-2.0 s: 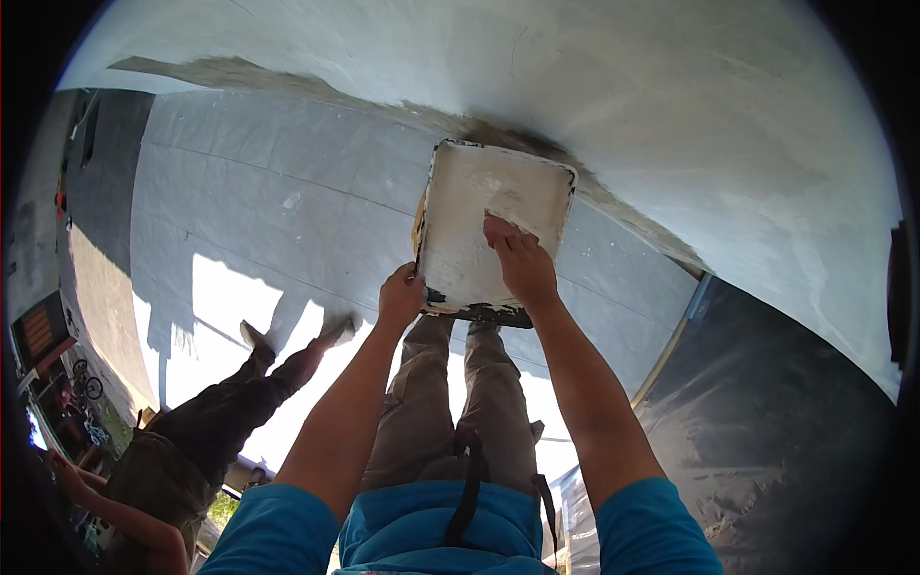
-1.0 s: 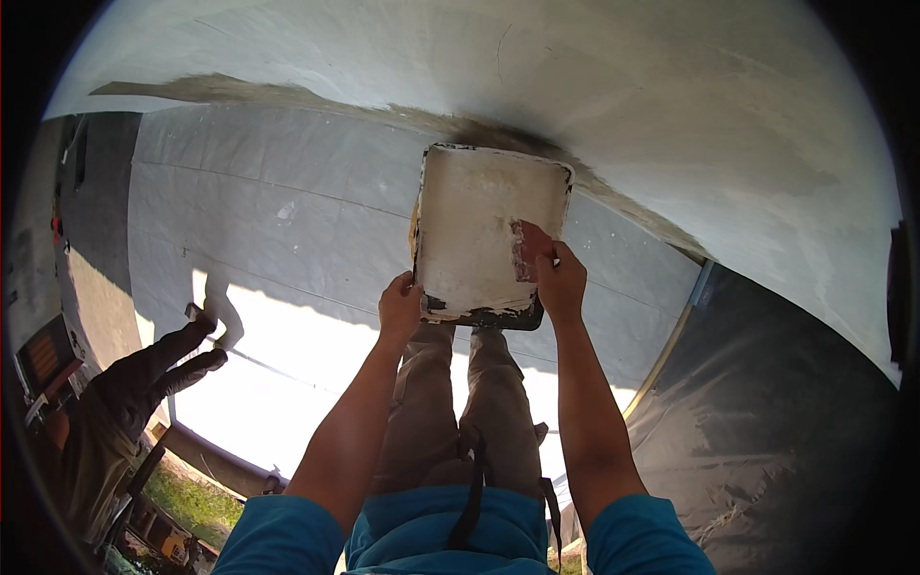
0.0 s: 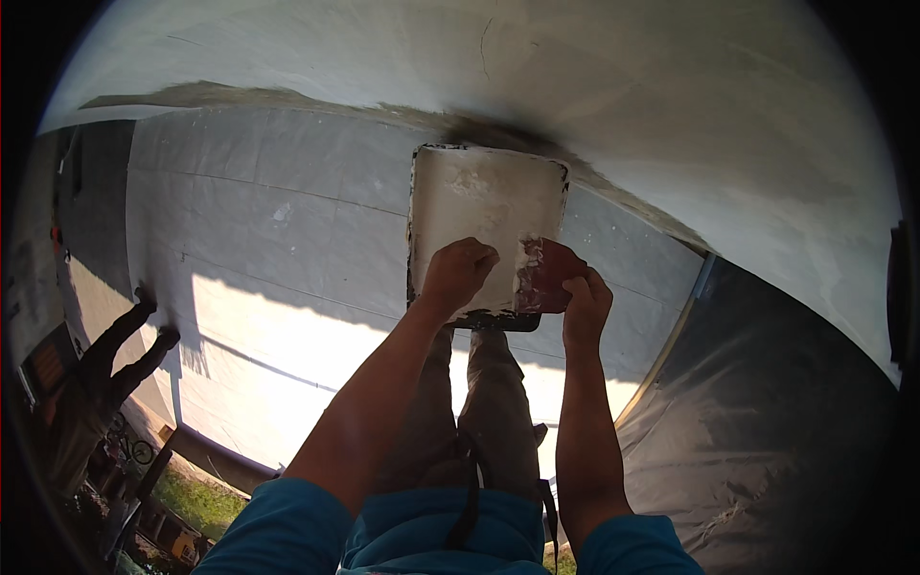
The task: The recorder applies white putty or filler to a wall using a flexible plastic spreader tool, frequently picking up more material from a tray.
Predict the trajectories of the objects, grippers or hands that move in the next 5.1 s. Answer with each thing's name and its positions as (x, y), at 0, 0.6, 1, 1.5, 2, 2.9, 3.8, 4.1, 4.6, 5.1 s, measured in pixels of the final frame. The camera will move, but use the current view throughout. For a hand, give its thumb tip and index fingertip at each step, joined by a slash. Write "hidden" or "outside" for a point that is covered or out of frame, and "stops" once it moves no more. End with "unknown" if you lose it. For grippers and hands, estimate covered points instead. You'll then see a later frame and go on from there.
red plastic putty spreader: (549, 275) (551, 264) (501, 237) (460, 274) (500, 219) (473, 222) (490, 229) (485, 263) (520, 254) (486, 263)
left hand: (496, 260)/(494, 255) (289, 296)/(299, 311) (402, 331)/(391, 302) (422, 318)/(424, 299) (417, 326)/(422, 302) stops
right hand: (569, 281)/(563, 270) (571, 271)/(566, 263) (510, 262)/(506, 245) (476, 293)/(471, 277) (509, 240)/(507, 230) (482, 241)/(472, 226) (504, 243)/(498, 229) (485, 292)/(477, 277) (533, 254)/(531, 245) (478, 293)/(473, 275)

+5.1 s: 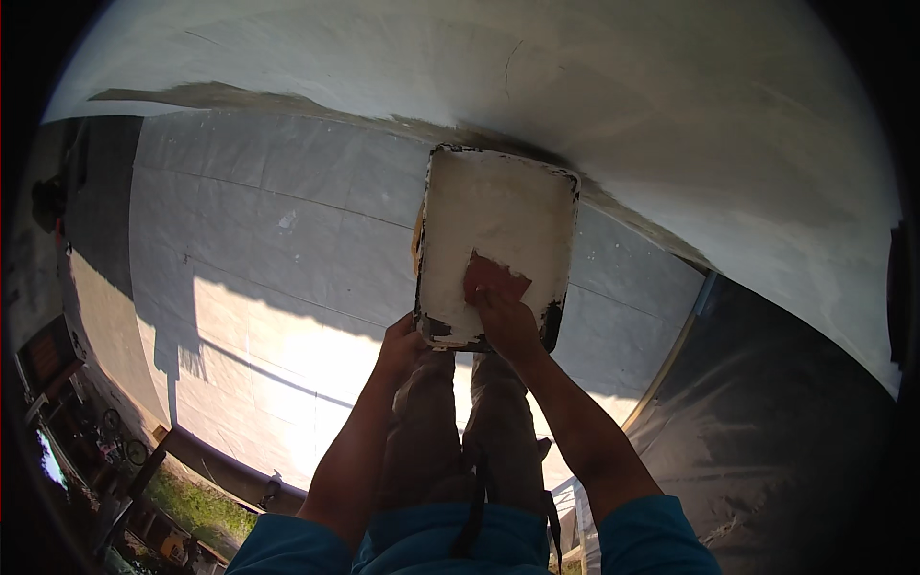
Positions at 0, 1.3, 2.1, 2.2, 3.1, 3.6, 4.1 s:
red plastic putty spreader: (493, 279) (504, 263) (474, 248) (461, 270) (504, 287) (520, 285) (494, 266)
left hand: (423, 338)/(431, 312) (421, 340)/(429, 314) (428, 338)/(433, 313) (427, 338)/(432, 313) (425, 334)/(432, 312) (417, 329)/(420, 313) (409, 323)/(409, 307)
right hand: (484, 308)/(479, 290) (516, 277)/(519, 269) (490, 268)/(486, 254) (479, 289)/(471, 277) (520, 285)/(517, 273) (540, 286)/(530, 268) (507, 286)/(506, 272)

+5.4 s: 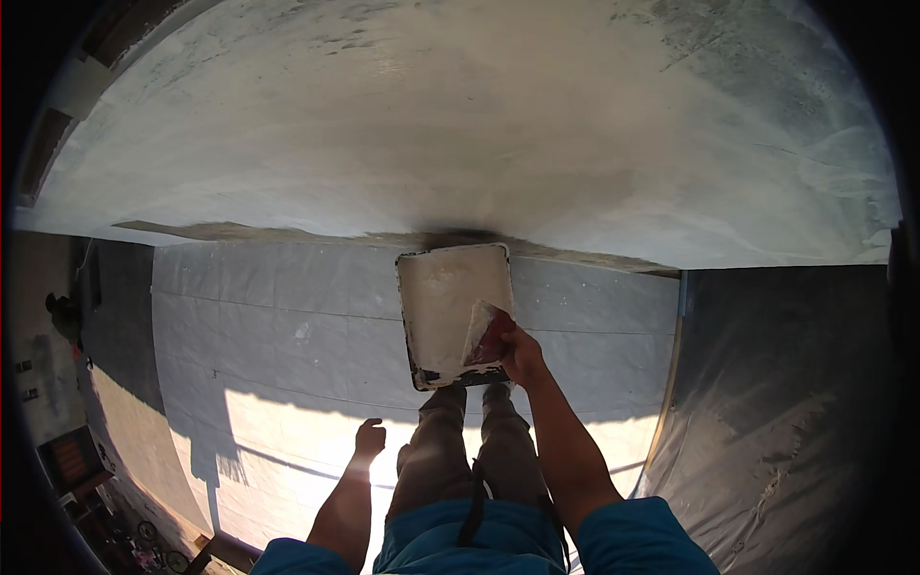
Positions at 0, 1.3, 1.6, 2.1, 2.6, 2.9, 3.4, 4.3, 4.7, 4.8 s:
left hand: (387, 432)/(386, 418) (674, 293)/(660, 241) (711, 292)/(702, 250) (687, 299)/(679, 262) (692, 282)/(688, 246) (677, 288)/(675, 255) (687, 284)/(684, 251) (699, 281)/(695, 249) (689, 285)/(685, 252) (686, 285)/(681, 253)

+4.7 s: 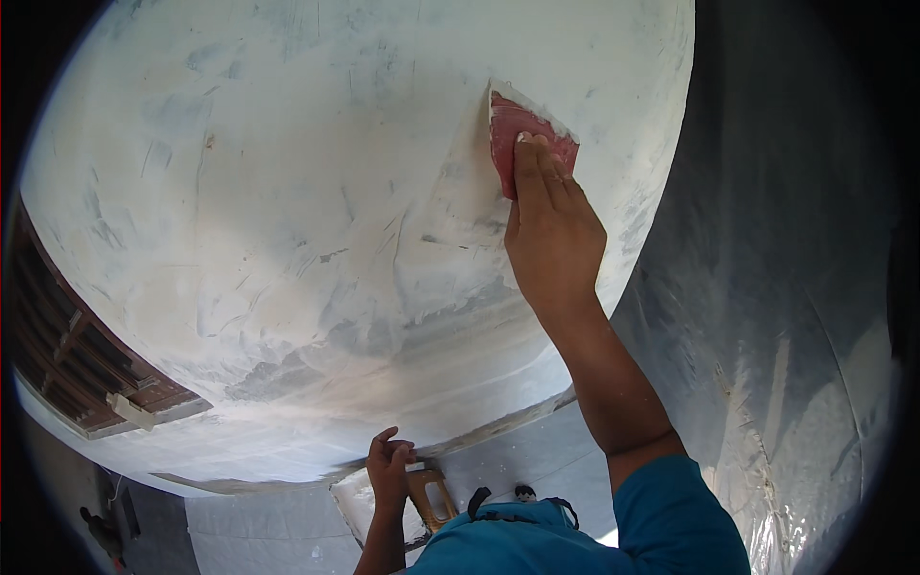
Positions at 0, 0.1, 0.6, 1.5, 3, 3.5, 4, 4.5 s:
red plastic putty spreader: (526, 141) (481, 207) (512, 171) (513, 159) (463, 277) (454, 284) (470, 258) (447, 268)
left hand: (402, 447)/(395, 430) (402, 448)/(395, 432) (402, 449)/(396, 432) (435, 468)/(432, 460) (330, 210)/(337, 166) stops
right hand: (522, 200)/(520, 152) (476, 250)/(470, 209) (511, 212)/(508, 175) (534, 214)/(521, 164) (484, 298)/(473, 263) (479, 313)/(468, 276) (495, 278)/(484, 243) (467, 286)/(447, 260)

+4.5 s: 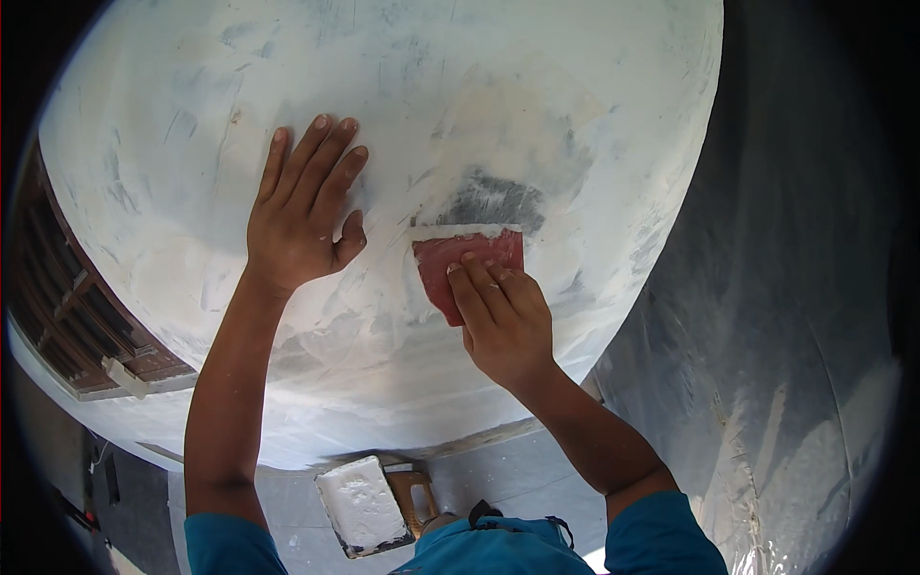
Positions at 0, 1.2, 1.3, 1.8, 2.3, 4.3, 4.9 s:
red plastic putty spreader: (463, 267) (467, 273) (457, 311) (440, 311) (451, 292) (480, 273) (552, 227)
left hand: (347, 200)/(361, 148) (346, 199)/(365, 143) (338, 200)/(363, 148) (333, 197)/(362, 148) (332, 196)/(364, 146) (316, 193)/(357, 151) (310, 194)/(355, 151)
right hand: (481, 289)/(464, 259) (463, 308)/(451, 272) (459, 337)/(446, 305) (444, 339)/(427, 310) (454, 317)/(436, 284) (488, 293)/(473, 258) (557, 264)/(552, 222)

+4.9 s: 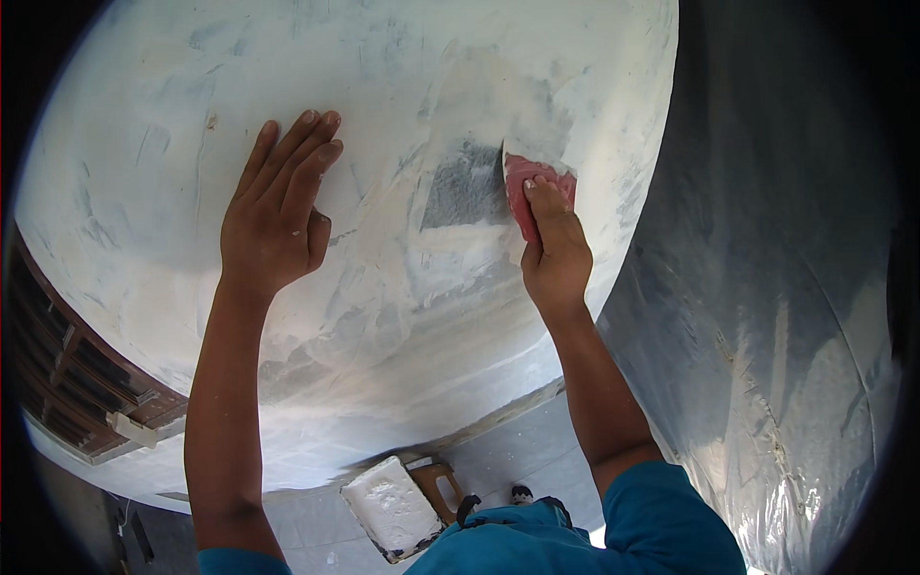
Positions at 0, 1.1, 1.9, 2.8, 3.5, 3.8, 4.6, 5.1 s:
red plastic putty spreader: (535, 193) (554, 220) (482, 212) (445, 238) (417, 314) (506, 183) (434, 294) (425, 313)
left hand: (290, 197)/(333, 144) (284, 199)/(323, 146) (280, 206)/(314, 156) (300, 199)/(336, 149) (293, 199)/(329, 147) (298, 199)/(334, 147) (290, 204)/(326, 152) (295, 200)/(333, 149)
right hand: (546, 228)/(536, 187) (564, 250)/(554, 215) (523, 241)/(503, 201) (457, 267)/(437, 227) (435, 340)/(419, 302) (498, 237)/(498, 185) (459, 320)/(439, 283) (450, 330)/(430, 297)

